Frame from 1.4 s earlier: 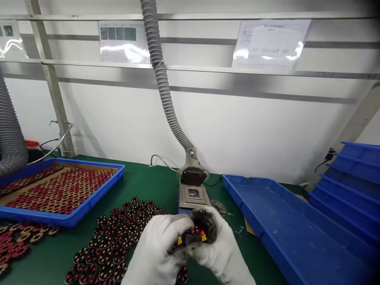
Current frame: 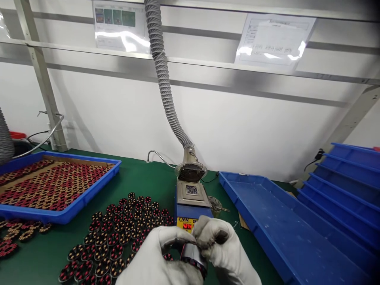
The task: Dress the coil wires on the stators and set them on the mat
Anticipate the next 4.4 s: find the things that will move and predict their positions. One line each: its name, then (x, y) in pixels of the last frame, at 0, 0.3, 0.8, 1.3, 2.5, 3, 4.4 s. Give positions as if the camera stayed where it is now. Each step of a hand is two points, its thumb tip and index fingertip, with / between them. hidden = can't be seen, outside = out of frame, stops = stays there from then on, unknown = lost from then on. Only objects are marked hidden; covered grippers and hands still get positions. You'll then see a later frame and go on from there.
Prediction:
black stator with red coils: (194, 258) (186, 237) (177, 226) (180, 227) (174, 221) (181, 222) (178, 226)
left hand: (186, 270)/(186, 238) (179, 240)/(182, 230) (170, 240)/(178, 225) (176, 239)/(180, 220) (157, 221)/(162, 206) (171, 243)/(175, 211) (167, 223)/(169, 202)
right hand: (198, 254)/(198, 247) (221, 220)/(226, 216) (183, 230)/(179, 210) (186, 222)/(176, 213) (179, 221)/(174, 213) (191, 217)/(180, 212) (173, 233)/(185, 221)

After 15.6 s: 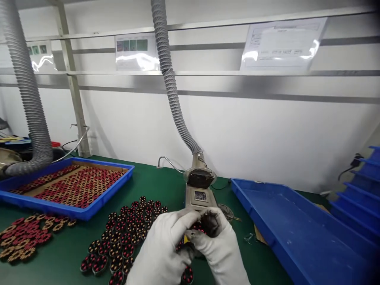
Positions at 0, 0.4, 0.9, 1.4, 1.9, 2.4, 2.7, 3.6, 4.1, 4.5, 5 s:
black stator with red coils: (195, 232) (186, 235) (184, 239) (180, 227) (180, 221) (175, 223) (178, 225) (173, 227) (174, 227) (178, 229) (175, 232)
left hand: (176, 251)/(199, 218) (179, 239)/(189, 226) (186, 242)/(187, 229) (178, 235)/(180, 215) (169, 228)/(174, 210) (165, 219)/(171, 208) (155, 213)/(160, 207) (162, 218)/(166, 219) (161, 222)/(165, 221) (163, 227)/(171, 227) (173, 219)/(178, 207)
right hand: (188, 233)/(197, 214) (188, 248)/(190, 229) (190, 235)/(191, 230) (183, 224)/(180, 207) (188, 220)/(181, 207) (180, 223)/(179, 211) (180, 224)/(179, 212) (185, 221)/(177, 215) (184, 225)/(178, 212) (188, 225)/(182, 212) (172, 238)/(174, 228)

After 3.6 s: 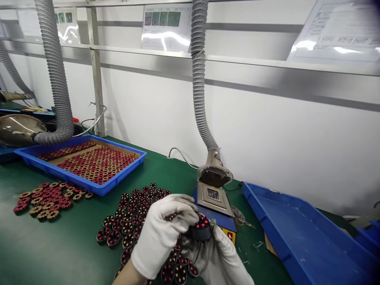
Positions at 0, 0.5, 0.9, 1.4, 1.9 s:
left hand: (189, 216)/(195, 218) (188, 220)/(195, 220) (190, 226)/(202, 228) (205, 220)/(207, 207) (194, 219)/(195, 206)
right hand: (213, 224)/(201, 214) (215, 229)/(203, 211) (219, 230)/(208, 212) (195, 237)/(203, 229) (198, 235)/(213, 233)

